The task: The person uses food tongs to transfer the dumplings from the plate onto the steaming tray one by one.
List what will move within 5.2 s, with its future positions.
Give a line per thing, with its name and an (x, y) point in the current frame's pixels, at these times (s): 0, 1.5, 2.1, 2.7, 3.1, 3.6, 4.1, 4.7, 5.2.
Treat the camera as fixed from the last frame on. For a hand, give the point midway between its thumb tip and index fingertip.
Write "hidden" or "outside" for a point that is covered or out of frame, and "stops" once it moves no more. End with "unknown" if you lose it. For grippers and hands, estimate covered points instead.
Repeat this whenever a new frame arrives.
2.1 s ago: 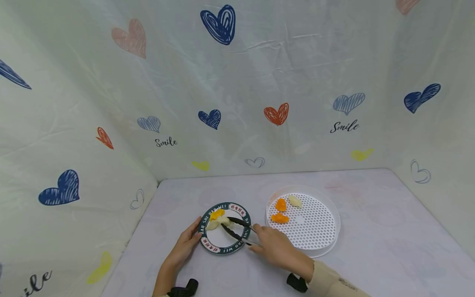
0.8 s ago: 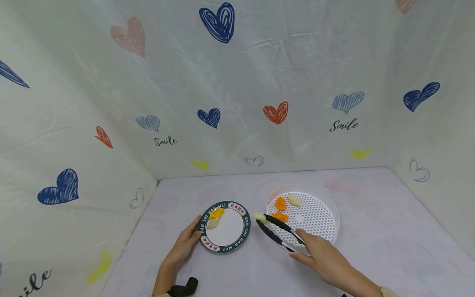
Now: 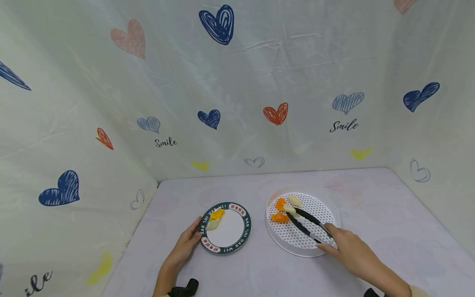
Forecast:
black and silver food tongs: (313, 230) (317, 226) (301, 221) (267, 224) (248, 228) (237, 229) (233, 228) stops
right hand: (320, 238) (325, 235) (306, 229) (271, 231) (252, 236) (240, 236) (237, 235) stops

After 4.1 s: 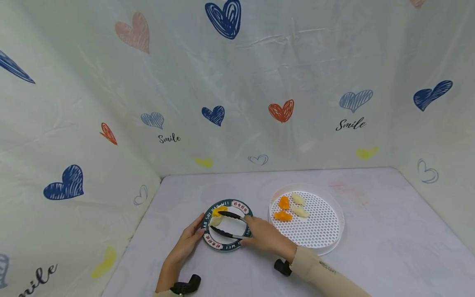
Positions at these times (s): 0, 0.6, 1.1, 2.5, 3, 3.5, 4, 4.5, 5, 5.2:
black and silver food tongs: (236, 226) (237, 226) (234, 225) (240, 231) (254, 233) (283, 233) (309, 235) (314, 237) (315, 235) (313, 231)
white dumpling: (216, 221) (216, 221) (216, 221) (218, 224) (229, 224) (256, 220) (283, 221) (288, 226) stops
right hand: (239, 233) (241, 233) (238, 232) (242, 237) (257, 241) (287, 241) (315, 244) (320, 244) (322, 242) (319, 238)

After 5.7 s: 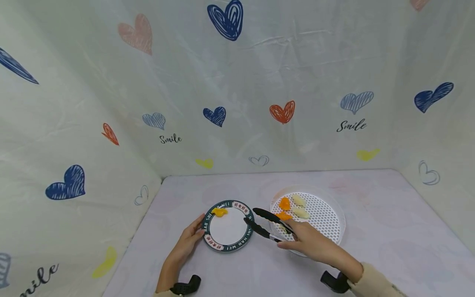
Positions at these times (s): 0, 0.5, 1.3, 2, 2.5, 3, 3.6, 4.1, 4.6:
black and silver food tongs: (274, 228) (247, 224) (238, 221) (239, 221) (250, 221) (285, 220) (333, 224) (343, 222) (341, 221)
yellow dumpling: (220, 212) (220, 212) (220, 212) (220, 211) (227, 210) (257, 206) (301, 210) (310, 218) (310, 222)
right hand: (277, 235) (250, 230) (240, 227) (241, 227) (254, 228) (290, 226) (341, 230) (352, 225) (348, 223)

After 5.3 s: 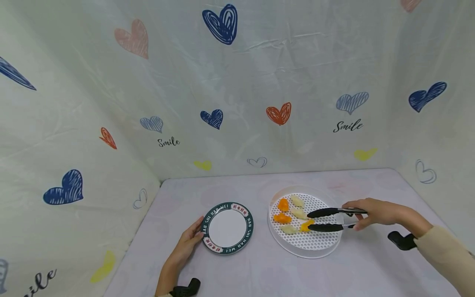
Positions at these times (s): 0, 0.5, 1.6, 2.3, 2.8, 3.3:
black and silver food tongs: (340, 219) (324, 209) (253, 236) (245, 239) stops
right hand: (349, 221) (333, 214) (259, 241) (249, 248) stops

